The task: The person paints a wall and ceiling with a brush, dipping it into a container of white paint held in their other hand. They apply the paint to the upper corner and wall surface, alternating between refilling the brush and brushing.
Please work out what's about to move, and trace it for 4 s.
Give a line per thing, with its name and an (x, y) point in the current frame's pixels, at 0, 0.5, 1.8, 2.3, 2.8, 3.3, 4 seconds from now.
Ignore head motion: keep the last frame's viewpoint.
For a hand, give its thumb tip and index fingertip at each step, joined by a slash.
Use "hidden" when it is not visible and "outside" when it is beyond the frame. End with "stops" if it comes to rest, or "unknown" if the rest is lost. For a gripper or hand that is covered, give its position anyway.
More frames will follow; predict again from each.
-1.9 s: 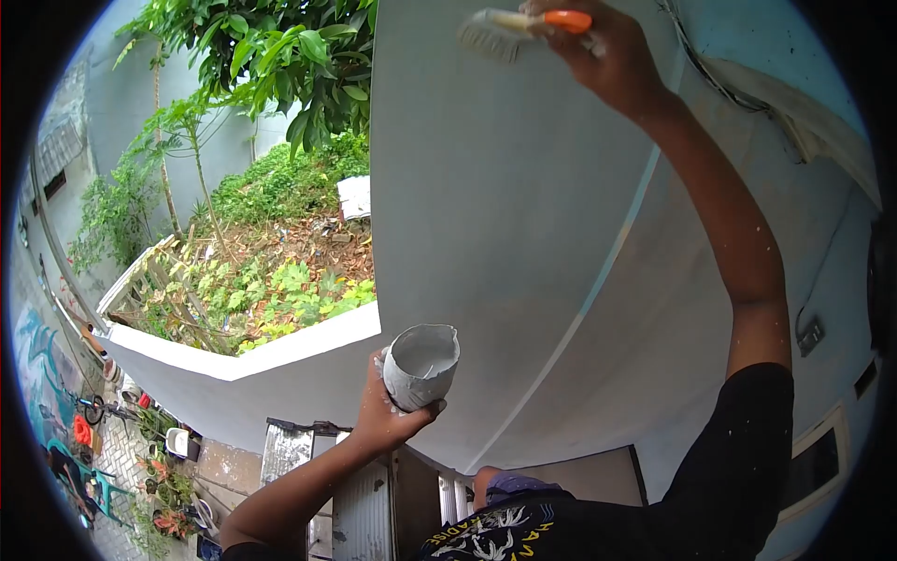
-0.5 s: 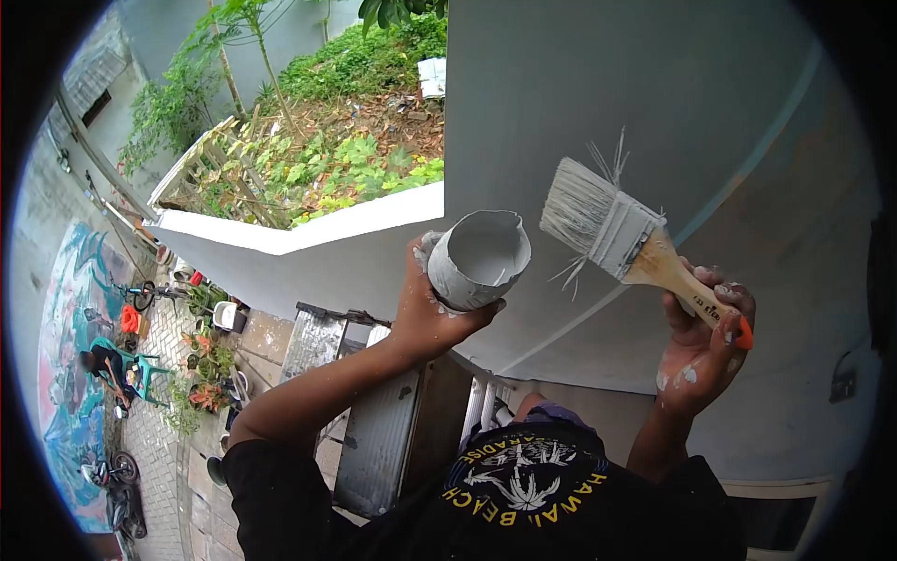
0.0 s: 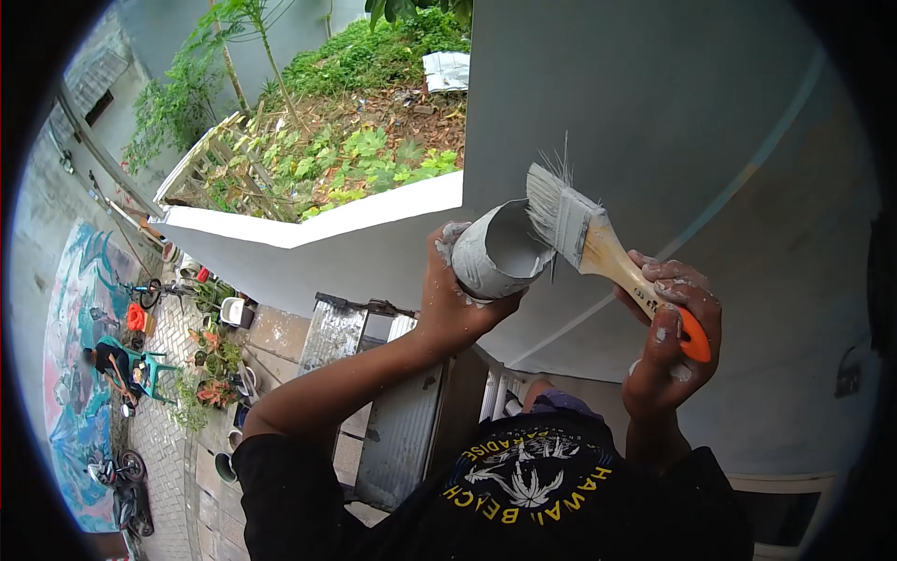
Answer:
paint-covered cut plastic container: (498, 252) (500, 269) (509, 260) stops
left hand: (521, 295)/(468, 225) (523, 308)/(481, 233) (524, 309)/(516, 248) (530, 313)/(496, 237) stops
right hand: (664, 316)/(661, 281) (682, 264)/(663, 251) unknown

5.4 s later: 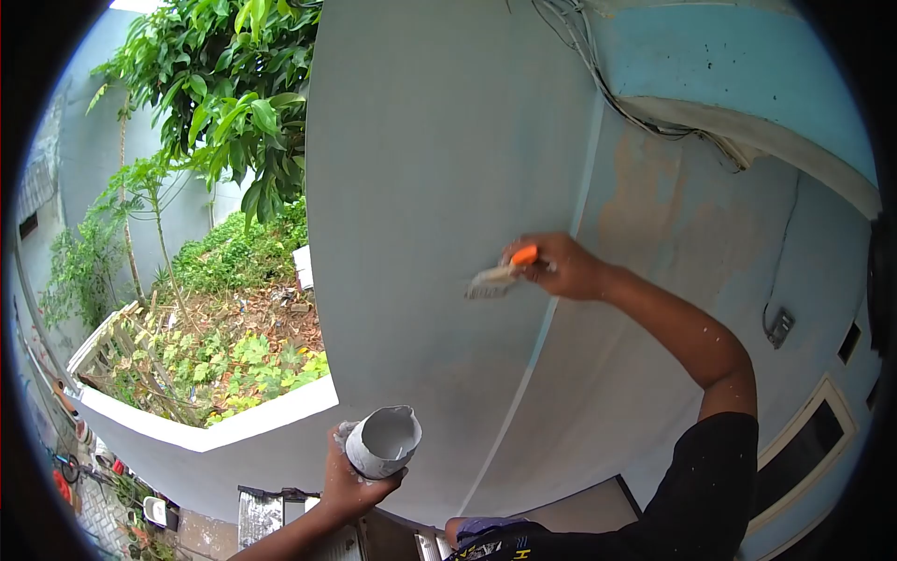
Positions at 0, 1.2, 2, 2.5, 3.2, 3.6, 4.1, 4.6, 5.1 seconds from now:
paintbrush with orange-tipped wooden handle: (500, 273) (467, 480) (543, 383) (471, 407) (405, 413) (418, 407) (414, 400) (388, 403) (405, 393)
paint-covered cut plastic container: (383, 442) (367, 432) (362, 431) (380, 442) (374, 437) (371, 442) (370, 432) stops
left hand: (402, 474)/(363, 428) (395, 465)/(355, 422) (392, 464)/(353, 421) (404, 471)/(360, 422) (398, 464)/(351, 421) stops
right hand: (513, 271)/(505, 262) (474, 472)/(473, 471) (560, 415)/(544, 406) (536, 422)/(513, 390) (463, 447)/(447, 416) (477, 415)/(456, 402) (470, 423)/(452, 393) (441, 422)/(424, 403) (462, 416)/(442, 391)

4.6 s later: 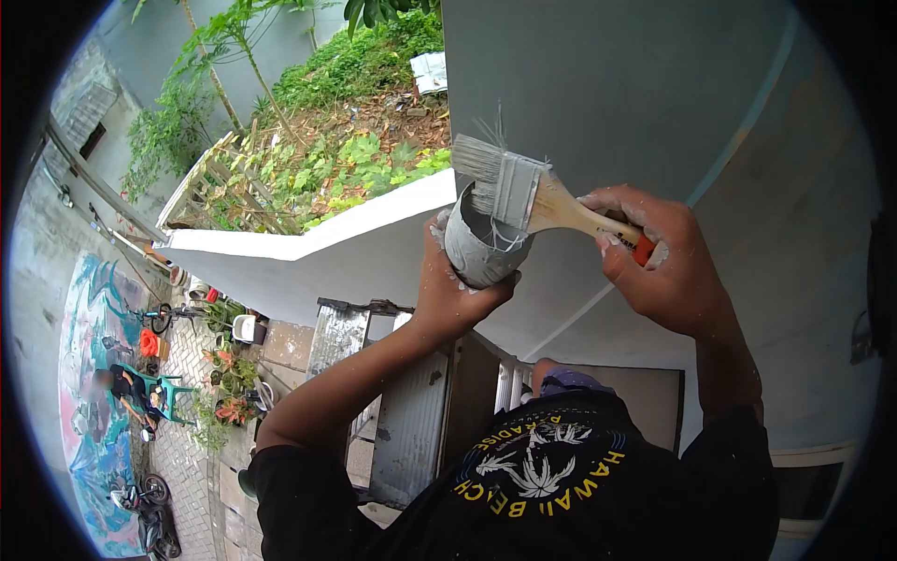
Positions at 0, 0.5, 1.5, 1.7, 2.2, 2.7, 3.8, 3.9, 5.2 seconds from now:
paintbrush with orange-tipped wooden handle: (538, 199) (568, 190) (530, 217) (529, 224) (545, 213) (650, 131) hidden hidden hidden
paint-covered cut plastic container: (485, 241) (493, 237) (496, 276) (502, 285) (517, 291) (509, 273) (517, 277) stops
left hand: (514, 277)/(465, 214) (517, 284)/(474, 214) (495, 323)/(505, 277) (482, 332)/(502, 294) (484, 333)/(506, 293) (492, 330)/(516, 268) (503, 329)/(512, 250) stops
right hand: (606, 245)/(588, 211) (639, 245)/(617, 201) (623, 237)/(593, 206) (615, 233)/(579, 207) (603, 197)/(569, 195) (710, 161)/(679, 139) unknown

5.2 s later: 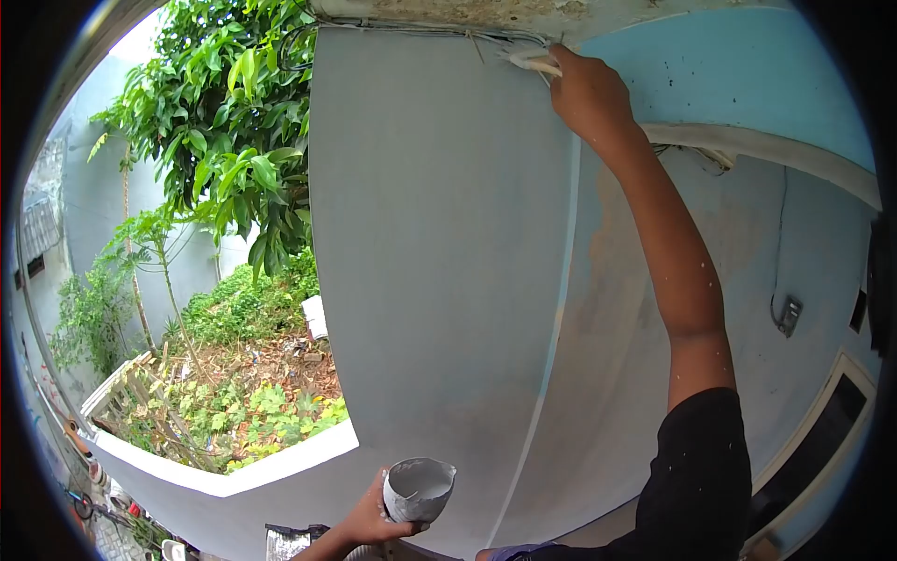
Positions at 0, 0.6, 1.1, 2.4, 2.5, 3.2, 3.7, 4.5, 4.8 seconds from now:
paintbrush with orange-tipped wooden handle: (537, 63) (550, 64) (537, 76) (531, 79) (558, 58) (490, 208) (477, 200) (502, 88) (513, 262)
right hand: (560, 78)/(553, 57) (572, 83)/(567, 71) (563, 93)/(555, 77) (551, 94)/(552, 84) (556, 73)/(557, 58) (505, 199)/(506, 191) (516, 214)/(498, 203) (531, 110)/(526, 89) (542, 293)/(531, 278)

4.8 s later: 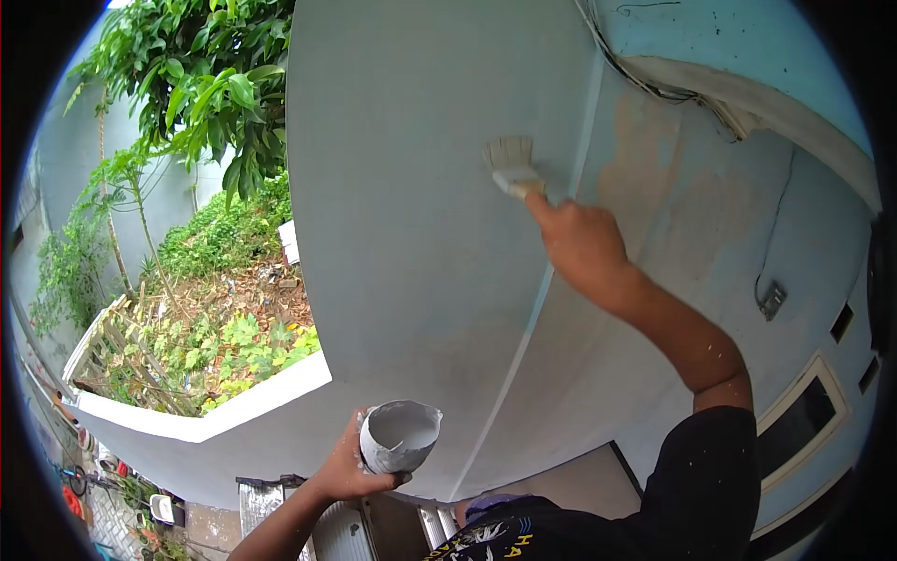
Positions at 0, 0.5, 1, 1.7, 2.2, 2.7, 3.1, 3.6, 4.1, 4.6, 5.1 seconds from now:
paintbrush with orange-tipped wooden handle: (521, 181) (495, 394) (462, 400) (430, 401) (413, 418) (427, 394) (411, 411) (479, 376) (502, 335) (438, 382) (466, 367)
paint-covered cut plastic container: (395, 430) (386, 420) (374, 416) (387, 438) (410, 468) (407, 454) (404, 469) (412, 456) (392, 428) (380, 435) (390, 432)
right hand: (550, 220)/(540, 201) (523, 411)/(521, 406) (509, 417)/(499, 402) (483, 406)/(470, 390) (469, 401)/(446, 389) (492, 383)/(478, 366) (470, 397)/(449, 385) (553, 365)/(530, 337) (582, 334)/(551, 294) (540, 374)/(500, 343) (552, 356)/(513, 318)

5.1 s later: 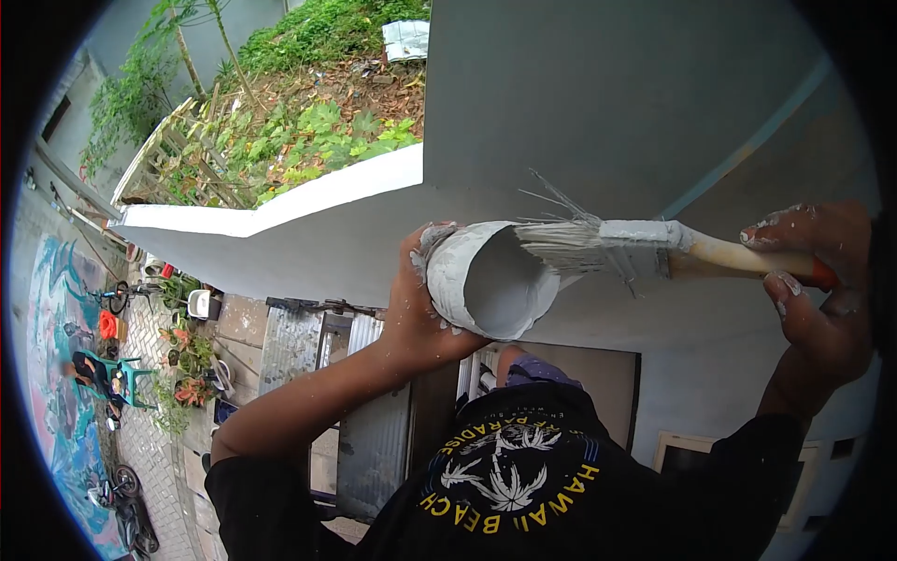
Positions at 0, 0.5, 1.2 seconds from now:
paintbrush with orange-tipped wooden handle: (666, 250) (585, 299) (597, 257)
right hand: (773, 307)/(772, 231) (718, 316)/(694, 246) (712, 260)/(688, 232)

